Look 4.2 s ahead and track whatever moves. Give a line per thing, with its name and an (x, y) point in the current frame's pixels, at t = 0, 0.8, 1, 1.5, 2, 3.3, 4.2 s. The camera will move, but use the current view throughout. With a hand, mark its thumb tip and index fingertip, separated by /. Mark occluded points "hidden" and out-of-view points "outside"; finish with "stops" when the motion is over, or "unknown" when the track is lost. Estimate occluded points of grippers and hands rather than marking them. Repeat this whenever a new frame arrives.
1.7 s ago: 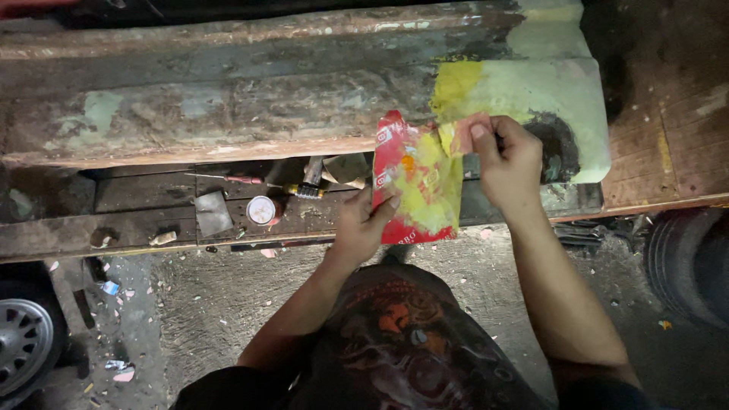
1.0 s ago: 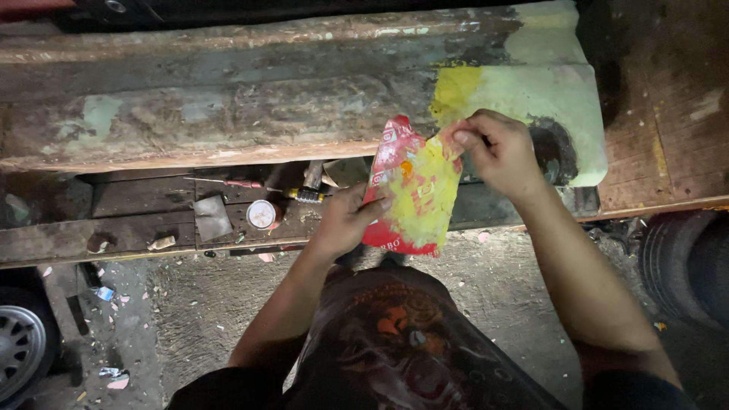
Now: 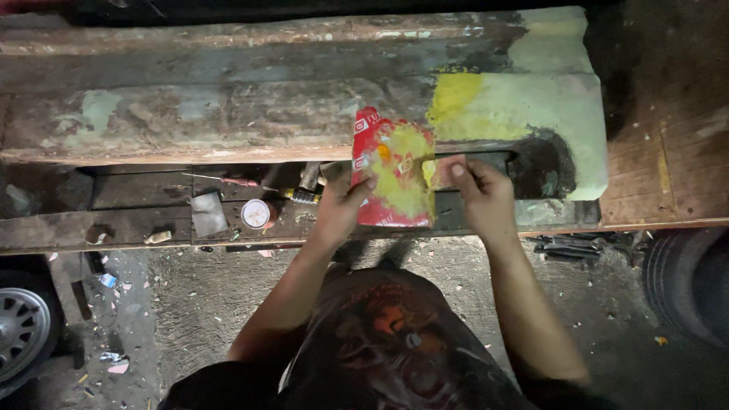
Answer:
red mixing card with yellow putty: (394, 171) (385, 175) (375, 155) (375, 95) (369, 89) stops
small pink putty spreader: (444, 172) (429, 186) (423, 166) (465, 126) (434, 112) stops
left hand: (373, 183)/(376, 174) (364, 189)/(366, 187) (355, 172)/(357, 169) (357, 104)/(358, 100) (352, 103)/(354, 98) stops
right hand: (455, 168)/(449, 167) (430, 194)/(435, 187) (431, 176)/(430, 170) (468, 132)/(467, 126) (438, 126)/(434, 109) (446, 112)/(446, 111) (439, 122)/(435, 109)

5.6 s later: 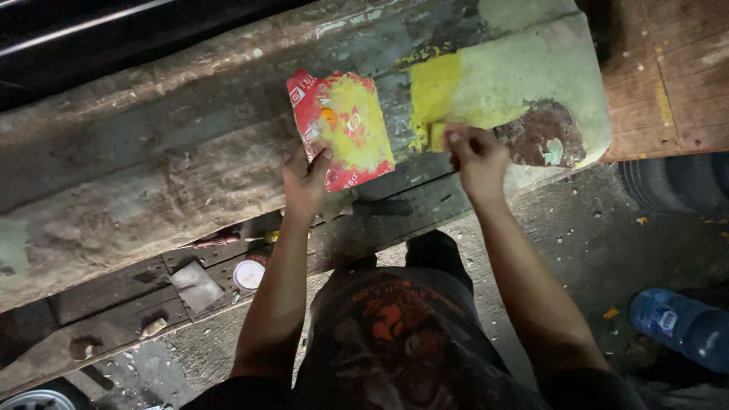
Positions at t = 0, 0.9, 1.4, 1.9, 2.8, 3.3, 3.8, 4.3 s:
red mixing card with yellow putty: (342, 130) (343, 131) (344, 130) (344, 129) (344, 129) (356, 135) (361, 137) (361, 139)
small pink putty spreader: (447, 137) (449, 130) (439, 134) (450, 123) (445, 123) (441, 144) (450, 108) hidden
left hand: (326, 152)/(326, 146) (327, 153)/(327, 149) (326, 152)/(327, 144) (328, 152)/(328, 147) (327, 152)/(327, 142) (338, 150)/(329, 133) stops
right hand: (455, 135)/(451, 130) (450, 126)/(454, 127) (443, 144)/(437, 130) (456, 126)/(448, 128) (451, 130)/(448, 120) (448, 152)/(441, 145) (463, 99)/(459, 99) (448, 155)/(434, 142)

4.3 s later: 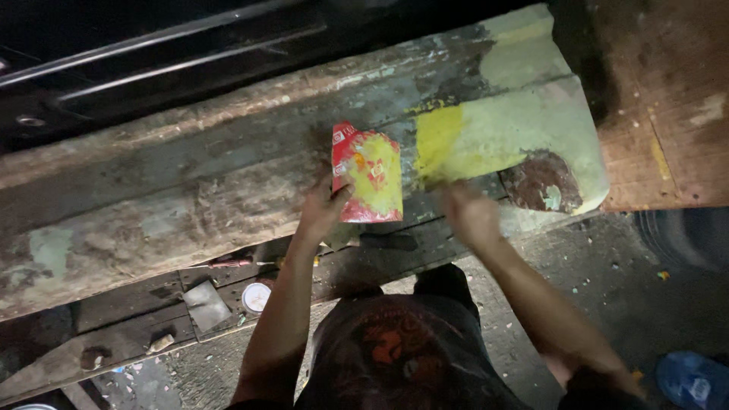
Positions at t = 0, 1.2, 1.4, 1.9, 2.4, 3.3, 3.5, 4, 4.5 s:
small pink putty spreader: hidden (440, 153) (439, 155) (434, 157) (446, 169) (436, 170) (426, 174) (422, 177) (422, 181)
right hand: (445, 193)/(432, 182) (445, 150)/(452, 151) (448, 151)/(446, 148) (441, 156)/(442, 159) (446, 161)/(447, 166) (446, 179)/(436, 163) (429, 180)/(422, 168) (426, 184)/(415, 171) (423, 192)/(411, 178)

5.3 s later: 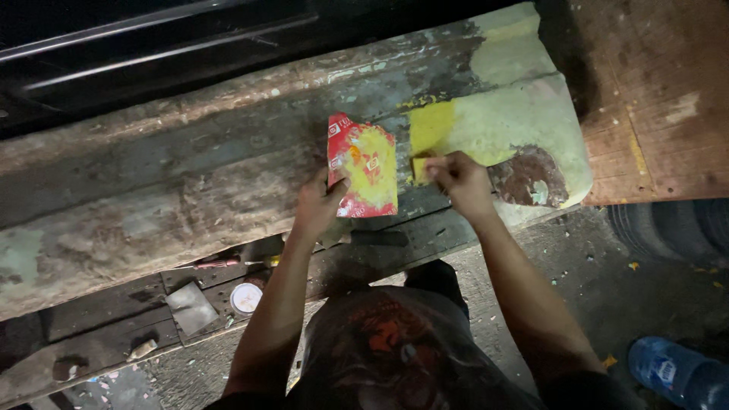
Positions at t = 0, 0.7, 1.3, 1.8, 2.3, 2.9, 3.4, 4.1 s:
small pink putty spreader: (427, 169) (440, 159) (450, 167) (416, 187) (413, 193) (454, 169) stops
right hand: (435, 166)/(438, 163) (442, 160)/(450, 159) (451, 166)/(450, 158) (426, 201)/(417, 189) (427, 202)/(416, 193) (458, 164)/(455, 169) (459, 162)/(464, 167) (447, 165)/(460, 168)

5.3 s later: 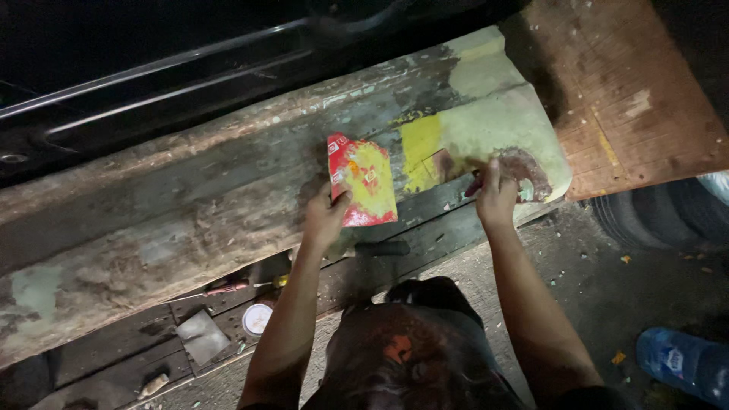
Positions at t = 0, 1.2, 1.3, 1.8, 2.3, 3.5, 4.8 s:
red mixing card with yellow putty: (362, 180) (374, 186) (377, 186) (396, 199) (436, 210) (462, 190) (402, 174)
small pink putty spreader: (439, 164) (458, 185) (457, 184) (479, 193) (490, 193) (533, 191) (534, 196)
left hand: (348, 193)/(345, 184) (364, 194)/(354, 182) (368, 196)/(359, 182) (373, 220)/(371, 209) (405, 233)/(407, 224) (428, 220)/(426, 208) (397, 218)/(384, 203)
right hand: (494, 160)/(473, 162) (459, 183)/(462, 170) (459, 183)/(465, 175) (478, 202)/(476, 190) (494, 203)/(496, 191) (537, 197)/(539, 185) (547, 197)/(544, 181)

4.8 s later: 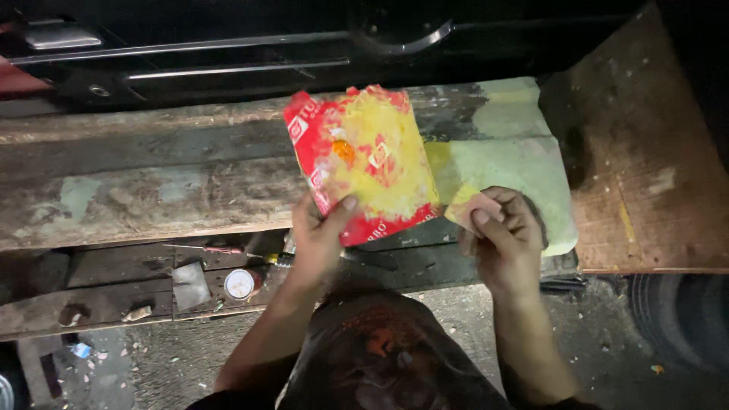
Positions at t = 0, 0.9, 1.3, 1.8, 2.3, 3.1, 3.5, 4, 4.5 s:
red mixing card with yellow putty: (364, 163) (370, 186) (377, 203) (350, 193) (322, 164) stops
small pink putty spreader: (470, 208) (454, 209) (451, 207) (448, 193) (426, 188) (391, 197) (417, 186) stops
left hand: (350, 201)/(344, 185) (362, 226)/(356, 208) (371, 240)/(368, 223) (345, 227)/(344, 224) (314, 180)/(312, 170) stops
right hand: (481, 212)/(483, 197) (465, 214)/(467, 201) (462, 210)/(460, 198) (457, 198)/(457, 188) (432, 192)/(434, 189) (394, 206)/(393, 198) (421, 190)/(419, 193) (422, 187)/(419, 187) (422, 182)/(421, 180)

